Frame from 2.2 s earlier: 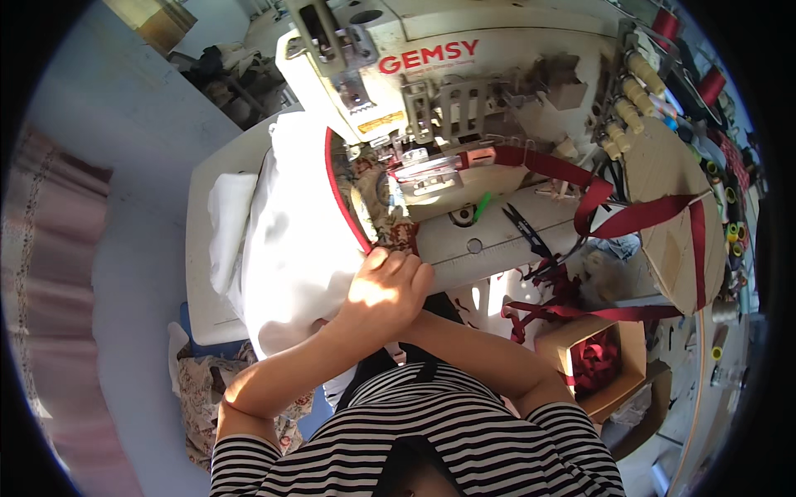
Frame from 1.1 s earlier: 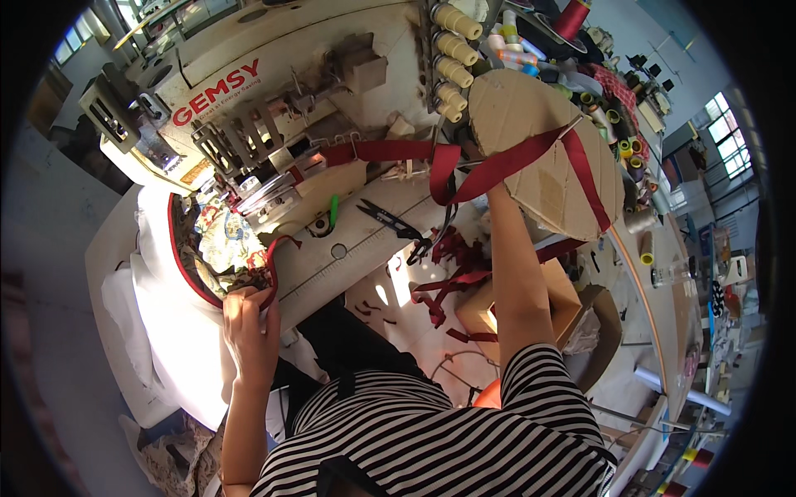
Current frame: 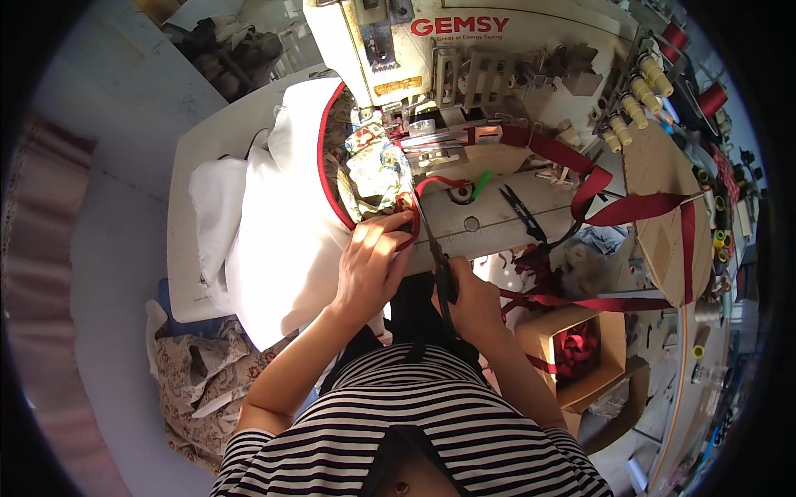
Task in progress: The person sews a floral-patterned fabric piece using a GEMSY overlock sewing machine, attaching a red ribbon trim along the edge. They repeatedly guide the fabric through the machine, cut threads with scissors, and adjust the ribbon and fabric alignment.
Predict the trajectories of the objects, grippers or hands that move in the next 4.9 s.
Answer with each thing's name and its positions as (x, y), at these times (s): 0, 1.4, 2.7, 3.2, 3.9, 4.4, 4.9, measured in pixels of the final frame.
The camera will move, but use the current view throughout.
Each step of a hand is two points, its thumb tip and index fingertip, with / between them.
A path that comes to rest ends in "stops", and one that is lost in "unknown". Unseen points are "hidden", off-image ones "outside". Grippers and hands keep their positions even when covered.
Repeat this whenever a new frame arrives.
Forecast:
floral garment with white reverse and red trim: (292, 224) (279, 216) (264, 218) (272, 217) (270, 203) (254, 195) (280, 218)
large black-handled scissors: (439, 263) (458, 257) (456, 232) (414, 221) (414, 208) (413, 220) (401, 228)
left hand: (404, 245)/(405, 236) (407, 207)/(408, 201) (390, 173)/(383, 168) (371, 122)/(360, 121) (364, 100)/(364, 94) (339, 86)/(333, 81) (319, 104)/(315, 104)
right hand: (432, 292)/(446, 270) (447, 289)/(453, 284) (457, 256)/(471, 244) (426, 249)/(443, 236) (423, 237)/(439, 229) (424, 247)/(440, 236) (412, 258)/(412, 260)

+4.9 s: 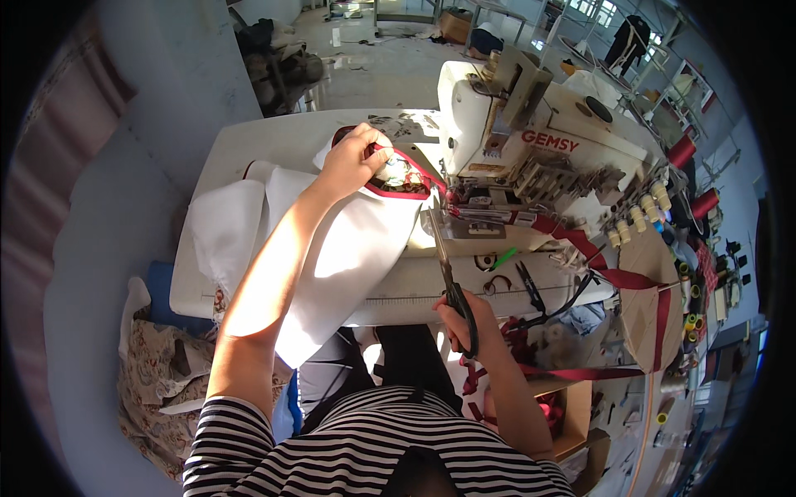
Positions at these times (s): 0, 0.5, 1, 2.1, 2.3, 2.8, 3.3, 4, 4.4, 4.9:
floral garment with white reverse and red trim: (321, 242) (320, 237) (311, 242) (300, 232) (309, 232) (304, 226) (300, 220) (294, 224) (290, 232) (294, 232)
large black-handled scissors: (449, 280) (448, 276) (445, 259) (521, 355) (590, 328) (586, 267) (609, 284) stops
red ribbon trim: (619, 277) (619, 277) (619, 277) (619, 277) (619, 277) (619, 277) (650, 280) (682, 290) (645, 292) (646, 283)
left hand: (389, 151)/(383, 149) (382, 154)/(380, 152) (349, 155)/(349, 155) (305, 165)/(305, 138) (295, 180)/(294, 155) (296, 258)/(298, 234) (300, 261)/(306, 247) (308, 261)/(316, 251) (312, 269)/(320, 259) (318, 272)/(329, 265)
right hand: (441, 307)/(438, 310) (441, 303)/(430, 308) (437, 279)/(418, 285) (501, 364)/(507, 363) (575, 340)/(585, 347) (576, 293)/(577, 293) (667, 298)/(671, 299) (706, 305)/(704, 287) (673, 328)/(674, 315) (577, 237)/(582, 231)

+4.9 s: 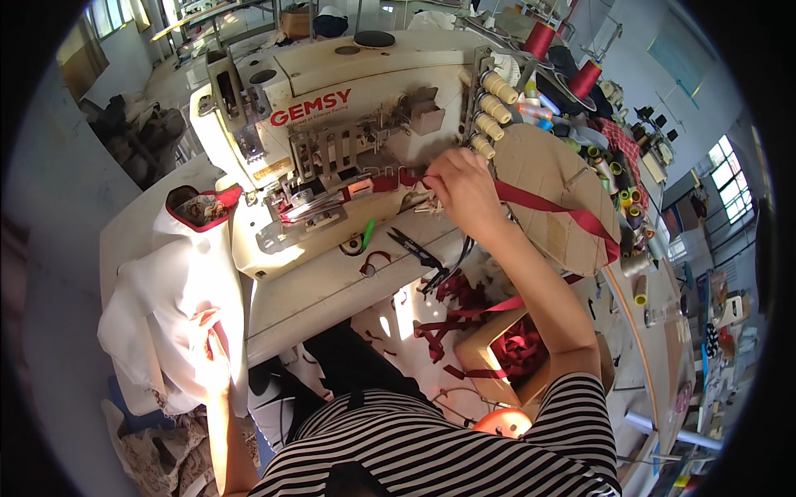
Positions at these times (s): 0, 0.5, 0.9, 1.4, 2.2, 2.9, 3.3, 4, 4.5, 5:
red ribbon trim: (516, 196) (518, 199) (515, 197) (501, 192) (508, 205) (515, 205) (519, 201) (553, 224) (484, 187) (500, 160)
left hand: (213, 329)/(219, 318) (212, 330)/(218, 319) (212, 331)/(216, 319) (272, 326)/(288, 310) (322, 330)/(340, 315) (300, 339)/(319, 326) (289, 340)/(306, 325) (276, 340)/(292, 326) (268, 340)/(283, 325) (296, 340)/(311, 326)
right hand: (433, 178)/(436, 169) (432, 188)/(425, 176) (429, 167)/(435, 169) (416, 194)/(425, 194) (428, 153)/(431, 148) (427, 190)/(422, 172) (423, 169)/(429, 170) (446, 184)/(444, 184) (495, 188)/(491, 171) (507, 164)/(509, 160)

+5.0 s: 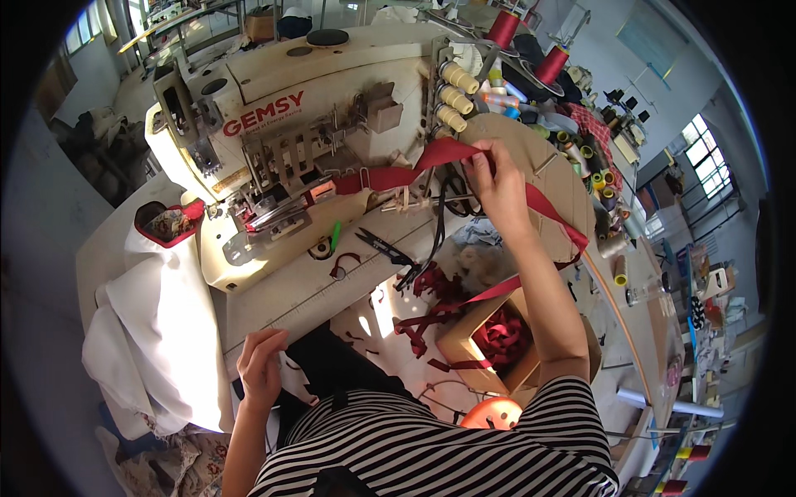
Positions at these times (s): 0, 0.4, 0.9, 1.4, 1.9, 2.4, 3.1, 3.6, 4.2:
floral garment with white reverse and red trim: (158, 326) (158, 326) (158, 326) (158, 326) (158, 326) (158, 326) (158, 326) (151, 335) (148, 347)
red ribbon trim: (466, 152) (502, 185) (491, 153) (481, 151) (534, 182) (507, 159) (459, 167) stops
left hand: (274, 349)/(287, 334) (388, 234)/(416, 201) (420, 171)/(411, 164) (416, 171)/(407, 163) (405, 191)/(399, 180) (397, 192)/(394, 176) (204, 351)/(201, 333) (204, 407)/(202, 395) (179, 421)/(154, 405)
right hand: (474, 155)/(476, 151) (492, 159)/(490, 136) (519, 160)/(518, 162) (504, 155)/(503, 150) (578, 197)/(560, 175) (546, 184)/(541, 186) (417, 283)/(409, 281) (208, 412)/(182, 385) (169, 313)/(143, 307)

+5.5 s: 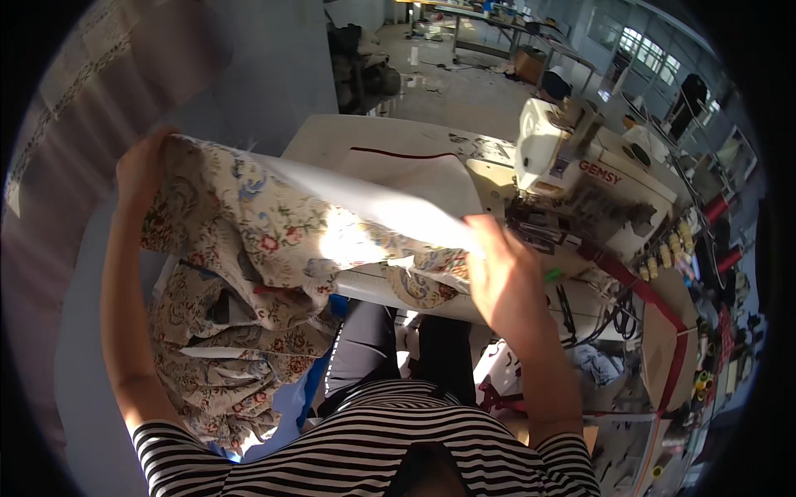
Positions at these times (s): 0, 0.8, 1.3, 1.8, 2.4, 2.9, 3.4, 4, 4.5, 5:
floral garment with white reverse and red trim: (330, 224) (414, 265) (423, 275) (429, 276) (427, 285) stops
small black thread snips: (565, 307) (565, 307) (565, 307) (565, 307) (564, 305) (532, 270) (526, 255) stops
left hand: (157, 141)/(165, 132) (480, 166)/(483, 160) (483, 236)/(496, 227) (487, 230)/(498, 225) (474, 233)/(482, 229) (476, 236)/(489, 229) stops
right hand: (463, 256)/(460, 237) (473, 265)/(467, 265) (492, 277)/(475, 276) (497, 278)/(480, 277) (564, 314)/(573, 310) (531, 279)/(538, 273) (523, 259)/(530, 253) (520, 256)/(529, 248) (519, 257)/(529, 249) (517, 263)/(527, 253)

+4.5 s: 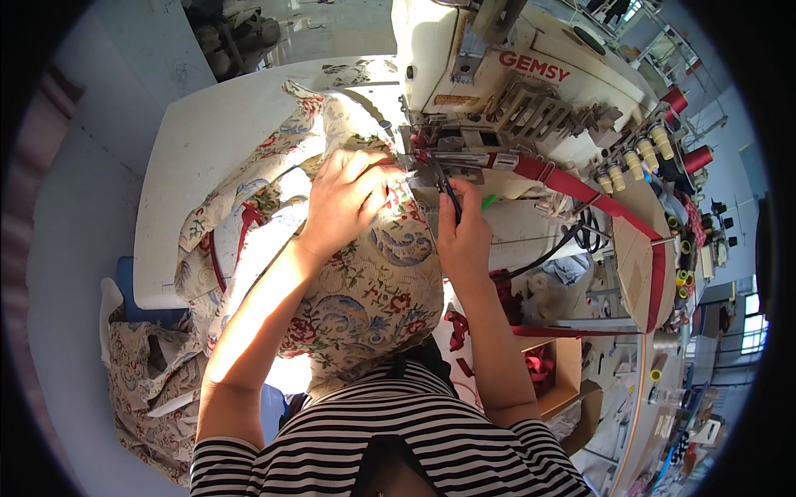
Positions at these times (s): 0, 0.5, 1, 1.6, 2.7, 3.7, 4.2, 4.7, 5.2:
floral garment with white reverse and red trim: (333, 263) (332, 264) (331, 264) (335, 259) (343, 256) (337, 247) (338, 246) (332, 226) (330, 211)
small black thread snips: (446, 190) (446, 196) (457, 220) (521, 224) hidden hidden hidden hidden hidden
right hand: (442, 199)/(453, 184) (441, 207)/(451, 190) (451, 222)/(455, 207) (491, 235)/(492, 223) (421, 205)/(406, 204) (408, 287)/(389, 279) (405, 348)/(389, 335) (404, 330)/(386, 318) (400, 318)/(381, 305)

